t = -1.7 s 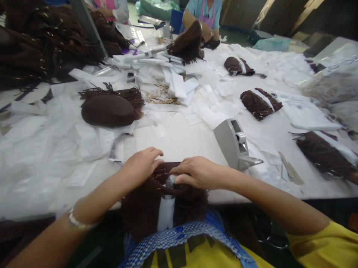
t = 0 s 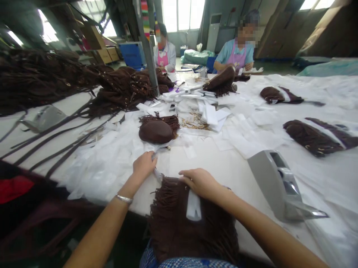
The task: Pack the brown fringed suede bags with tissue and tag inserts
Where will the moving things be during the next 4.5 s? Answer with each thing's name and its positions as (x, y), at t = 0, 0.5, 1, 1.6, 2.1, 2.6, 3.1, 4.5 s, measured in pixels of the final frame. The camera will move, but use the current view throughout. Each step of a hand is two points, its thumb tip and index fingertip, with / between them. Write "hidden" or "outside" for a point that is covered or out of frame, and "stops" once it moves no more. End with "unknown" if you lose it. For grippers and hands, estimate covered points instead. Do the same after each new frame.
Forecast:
tissue-wrapped buckle strap: (157, 154) (168, 160) (167, 156) (166, 157) (164, 164) (166, 162) (162, 165) (167, 165)
left hand: (156, 157)/(155, 154) (163, 156)/(165, 155) (165, 163)/(165, 155) (165, 160)/(163, 155) (160, 160)/(159, 156) (161, 160)/(162, 156) (159, 159)/(161, 154) (162, 164)/(167, 158)
right hand: (180, 178)/(178, 175) (172, 162)/(172, 163) (173, 156)/(173, 157) (168, 163)/(167, 160) (166, 175)/(168, 173) (165, 169)/(167, 166) (169, 169)/(165, 169) (174, 168)/(174, 172)

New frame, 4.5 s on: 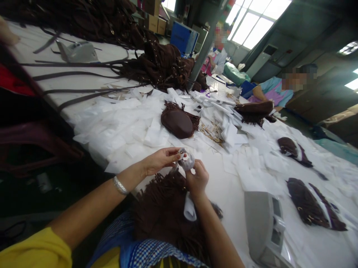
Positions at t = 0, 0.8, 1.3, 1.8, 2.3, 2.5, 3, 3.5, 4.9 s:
brown fringed suede bag: (171, 212) (171, 212) (171, 212) (171, 212) (169, 212) (166, 211) (188, 188) (186, 187) (184, 184)
tissue-wrapped buckle strap: (186, 160) (185, 162) (185, 156) (175, 156) (178, 153) stops
left hand: (183, 156)/(186, 153) (183, 157)/(187, 158) (186, 155)/(189, 157) (177, 155)/(177, 151) (182, 182)/(187, 177) (179, 184)/(184, 179) (189, 174)/(192, 167) (166, 202)/(174, 189) (175, 232)/(190, 228)
right hand: (186, 165)/(185, 168) (185, 166)/(185, 169) (187, 163)/(186, 166) (189, 170)/(186, 163) (209, 203)/(208, 196) (209, 204)/(209, 204) (233, 196)/(232, 190) (221, 234)/(219, 223) (188, 216)/(191, 198)

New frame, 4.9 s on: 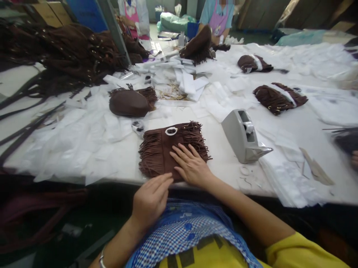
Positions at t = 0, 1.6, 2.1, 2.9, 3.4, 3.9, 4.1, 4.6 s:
folded white tissue pad: (189, 83) (189, 83) (197, 73) (175, 190) (193, 171) hidden hidden hidden
right hand: (175, 168)/(169, 154) (193, 81)/(199, 80) (200, 79)/(201, 77) (191, 198)/(181, 193) (187, 185)/(179, 178) (191, 186)/(182, 182) (193, 181)/(184, 176) (248, 156)/(241, 149)

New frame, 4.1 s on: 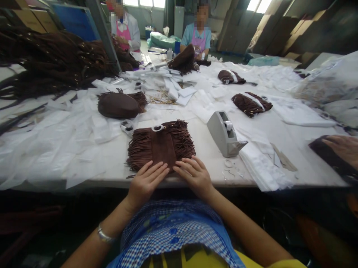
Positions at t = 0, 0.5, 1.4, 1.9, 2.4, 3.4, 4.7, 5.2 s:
brown fringed suede bag: (162, 147) (163, 146) (161, 147) (160, 142) (159, 140) (159, 145) (164, 149) (165, 151)
long white tissue strip: hidden hidden (262, 130) (175, 158) (171, 161) (164, 129) (165, 136) (164, 137)
left hand: (159, 177)/(170, 169) (163, 176)/(170, 166) (163, 176)/(171, 168) (163, 161)/(170, 145) (161, 159)/(166, 149) (163, 161)/(165, 160) (161, 162)/(169, 155) (155, 169)/(174, 156)
right hand: (183, 175)/(174, 170) (228, 146)/(223, 141) (264, 121)/(257, 122) (175, 165)/(173, 142) (175, 159)/(171, 158) (164, 109)/(159, 111) (167, 124)/(169, 125) (173, 120)/(174, 119)

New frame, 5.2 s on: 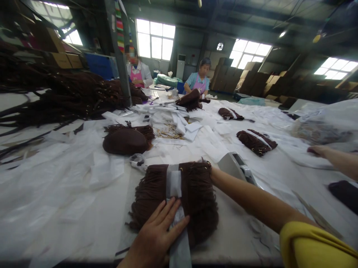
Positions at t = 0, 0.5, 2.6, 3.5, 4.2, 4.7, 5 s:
brown fringed suede bag: (175, 203) (176, 202) (172, 187) (177, 193) (172, 199) stops
folded white tissue pad: hidden hidden (194, 204) (210, 235) stops
long white tissue strip: (174, 182) (174, 182) (173, 190) (180, 192) (176, 198) stops
left hand: (162, 236)/(189, 217) (172, 232)/(188, 219) (168, 215)/(183, 195) (180, 225)/(192, 208) (184, 243)/(195, 227) stops
right hand: (183, 159)/(183, 157) (191, 163)/(197, 166) (195, 196)/(193, 191) outside (180, 184)/(176, 178) (183, 172)/(179, 167) (183, 171)/(172, 173)

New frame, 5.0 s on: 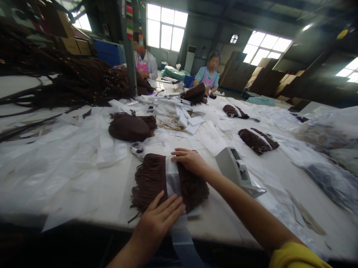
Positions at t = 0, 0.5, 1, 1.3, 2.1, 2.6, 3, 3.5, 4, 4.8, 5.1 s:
brown fringed suede bag: (170, 182) (170, 183) (170, 183) (172, 183) (175, 179) (175, 178) (177, 176) (176, 180) (176, 177) (170, 178) (169, 178)
long white tissue strip: (172, 179) (173, 180) (174, 182) (175, 183) (178, 180) (178, 178) (178, 178) (179, 182) (183, 183) (176, 180) (176, 180)
left hand: (175, 216)/(186, 207) (171, 216)/(185, 207) (168, 216)/(186, 207) (166, 216)/(185, 207) (175, 209)/(186, 198) (173, 205)/(184, 194) (176, 205)/(181, 199) (176, 213)/(182, 200) (171, 214)/(182, 205) (176, 202)/(177, 190) (176, 201)/(177, 194)
right hand: (181, 159)/(171, 160) (183, 161)/(177, 159) (187, 181)/(181, 179) (210, 177)/(207, 177) (185, 267)/(178, 264) outside outside outside (201, 256)/(190, 250) (173, 171)/(176, 171) (172, 170)/(177, 169)

